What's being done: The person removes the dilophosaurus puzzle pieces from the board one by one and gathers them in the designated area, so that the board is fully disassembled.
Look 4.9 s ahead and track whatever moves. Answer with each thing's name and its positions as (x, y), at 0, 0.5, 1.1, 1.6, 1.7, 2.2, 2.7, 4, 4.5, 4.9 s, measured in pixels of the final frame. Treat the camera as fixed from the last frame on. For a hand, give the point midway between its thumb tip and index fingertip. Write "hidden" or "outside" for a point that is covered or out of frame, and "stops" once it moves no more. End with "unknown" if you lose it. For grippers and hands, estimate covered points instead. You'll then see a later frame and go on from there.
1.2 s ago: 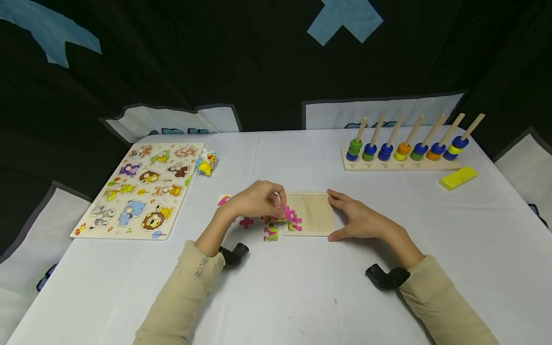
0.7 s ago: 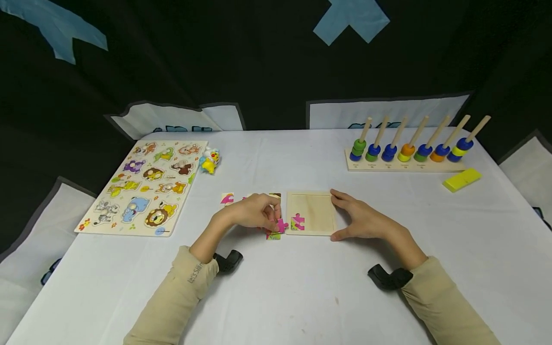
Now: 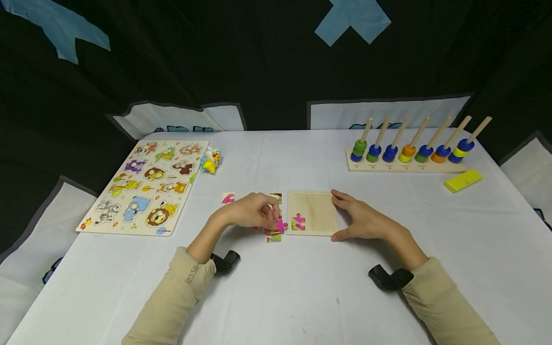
pink jigsaw edge piece: (279, 226) (251, 230) (254, 237) stops
left hand: (268, 224) (243, 227) (245, 235) (246, 234) (246, 235) (245, 235) (249, 229) (292, 222) stops

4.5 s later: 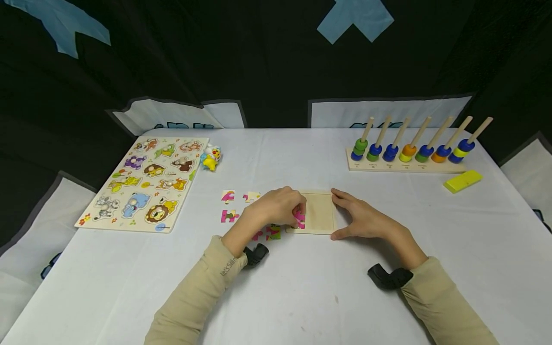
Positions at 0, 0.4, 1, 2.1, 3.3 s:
pink and green jigsaw corner piece: (298, 220) (299, 219) (295, 211) (225, 228) (225, 235)
left hand: (292, 221) (292, 223) (289, 212) (221, 226) (223, 230)

